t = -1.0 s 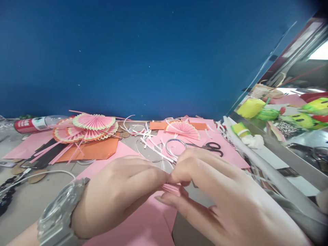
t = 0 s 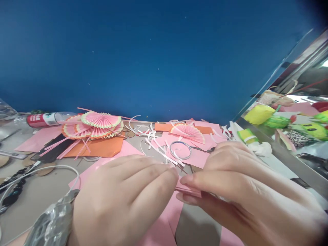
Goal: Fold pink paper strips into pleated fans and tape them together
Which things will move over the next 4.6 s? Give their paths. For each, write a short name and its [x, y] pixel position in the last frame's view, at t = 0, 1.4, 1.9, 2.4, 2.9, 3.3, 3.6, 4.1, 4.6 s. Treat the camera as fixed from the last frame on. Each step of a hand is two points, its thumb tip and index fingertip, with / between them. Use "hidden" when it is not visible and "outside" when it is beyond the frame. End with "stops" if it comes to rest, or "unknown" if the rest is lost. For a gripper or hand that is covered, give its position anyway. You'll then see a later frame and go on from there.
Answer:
pink pleated paper with yellow edges: [182, 188] [180, 168] [175, 184] [178, 171] [185, 178] [171, 184] [170, 179] [173, 174] [172, 176]
left hand: [168, 191]/[176, 184] [165, 166]/[159, 177] [175, 165]/[169, 182] [165, 164]/[164, 175] [169, 176]/[160, 175] [167, 175]/[156, 181] [145, 168]/[155, 173] [165, 173]/[153, 172] [166, 180]/[149, 176]
right hand: [190, 191]/[194, 194] [192, 147]/[193, 147] [188, 160]/[187, 166] [194, 151]/[196, 156] [209, 154]/[195, 152] [189, 173]/[183, 181] [179, 165]/[182, 174] [183, 159]/[196, 170] [181, 183]/[205, 175]

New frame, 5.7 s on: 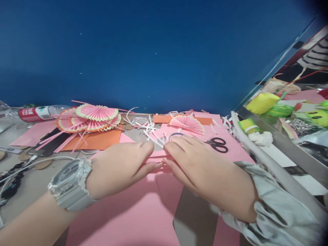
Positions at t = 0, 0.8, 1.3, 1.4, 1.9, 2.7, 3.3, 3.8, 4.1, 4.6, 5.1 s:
pink pleated paper with yellow edges: [159, 159] [161, 165] [164, 162] [163, 162] [160, 163] [159, 157] [159, 158] [160, 160] [161, 166] [157, 163] [158, 160]
left hand: [161, 162]/[141, 162] [142, 168]/[150, 162] [154, 159]/[151, 164] [149, 158]/[150, 163] [156, 165]/[152, 163] [157, 156]/[152, 155] [159, 161]/[150, 156] [163, 164]/[154, 164] [160, 154]/[152, 166] [154, 152]/[149, 164] [150, 162]/[146, 166]
right hand: [167, 161]/[171, 162] [172, 163]/[171, 167] [182, 156]/[177, 163] [182, 158]/[175, 163] [164, 165]/[168, 165] [162, 153]/[167, 155] [160, 161]/[170, 159] [161, 159]/[170, 159] [166, 156]/[173, 163] [162, 156]/[167, 161] [161, 163]/[172, 162]

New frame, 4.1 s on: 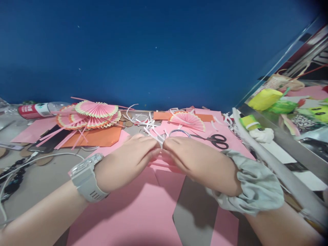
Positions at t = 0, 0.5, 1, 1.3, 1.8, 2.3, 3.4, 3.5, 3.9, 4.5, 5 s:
pink pleated paper with yellow edges: [161, 161] [157, 159] [158, 156] [157, 157] [162, 158] [166, 160] [168, 169] [168, 168] [166, 165] [168, 167] [168, 156]
left hand: [160, 149]/[152, 161] [154, 148]/[149, 159] [150, 158]/[147, 161] [152, 160]/[146, 163] [165, 162]/[154, 163] [164, 163]/[146, 165] [161, 169]/[142, 175] [165, 171]/[145, 173] [156, 164]/[147, 169] [160, 171]/[141, 171] [161, 157]/[141, 162]
right hand: [166, 151]/[173, 159] [162, 152]/[168, 157] [161, 158]/[172, 158] [157, 159]/[171, 158] [166, 161]/[178, 160] [174, 161]/[190, 160] [176, 168]/[200, 171] [174, 169]/[198, 172] [176, 160]/[193, 165] [180, 164]/[202, 169] [196, 150]/[214, 159]

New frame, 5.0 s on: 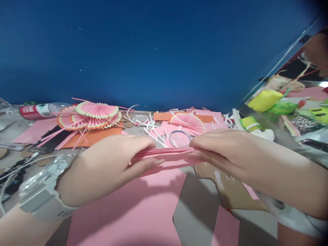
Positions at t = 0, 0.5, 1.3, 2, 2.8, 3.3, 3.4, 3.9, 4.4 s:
pink pleated paper with yellow edges: [168, 157] [170, 159] [169, 147] [168, 163] [168, 162] [168, 163] [167, 162] [168, 163] [173, 164]
left hand: [161, 159]/[141, 164] [164, 158]/[159, 160] [142, 133]/[144, 140] unknown
right hand: [195, 152]/[214, 161] [194, 157]/[206, 166] [195, 144]/[217, 156] [192, 158]/[201, 166] [182, 157]/[176, 159] [180, 157]/[177, 163] [182, 155]/[174, 157] [185, 158]/[179, 164] [182, 162]/[183, 164]

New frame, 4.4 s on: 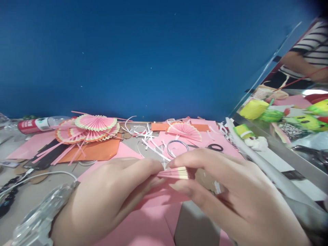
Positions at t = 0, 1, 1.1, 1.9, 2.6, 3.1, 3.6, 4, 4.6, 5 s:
pink pleated paper with yellow edges: [168, 180] [167, 190] [168, 192] [169, 192] [191, 161] [169, 181] [155, 197] [145, 220] [142, 197] [154, 180]
left hand: [155, 177]/[159, 178] [165, 182]/[155, 198] [165, 182]/[157, 196] [165, 179]/[156, 194] [155, 172]/[145, 182] [163, 173]/[156, 185] [151, 190]/[146, 200] [154, 198]/[148, 210] [152, 180]/[154, 187] [156, 176]/[151, 180]
right hand: [176, 178]/[177, 180] [175, 187]/[188, 195] [177, 180]/[189, 195] [174, 163]/[178, 182] [227, 124]/[222, 132] [185, 149]/[183, 153] [173, 183]/[172, 192] [171, 195]/[170, 204] [164, 178]/[162, 181] [169, 174]/[167, 179]

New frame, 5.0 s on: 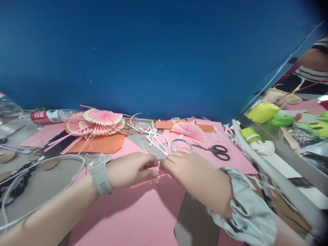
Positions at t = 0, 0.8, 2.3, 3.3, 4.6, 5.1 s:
pink pleated paper with yellow edges: [158, 174] [168, 142] [169, 139] [172, 155] [173, 161] [171, 152]
left hand: [160, 170]/[155, 174] [154, 149]/[157, 145] [149, 147]/[152, 133] [153, 151]/[155, 149] [151, 158]/[159, 157] [152, 152]/[151, 154]
right hand: [173, 170]/[170, 174] [191, 145]/[186, 146] [196, 141]/[196, 143] [180, 163]/[180, 147] [181, 184]/[177, 152] [200, 145]/[196, 147]

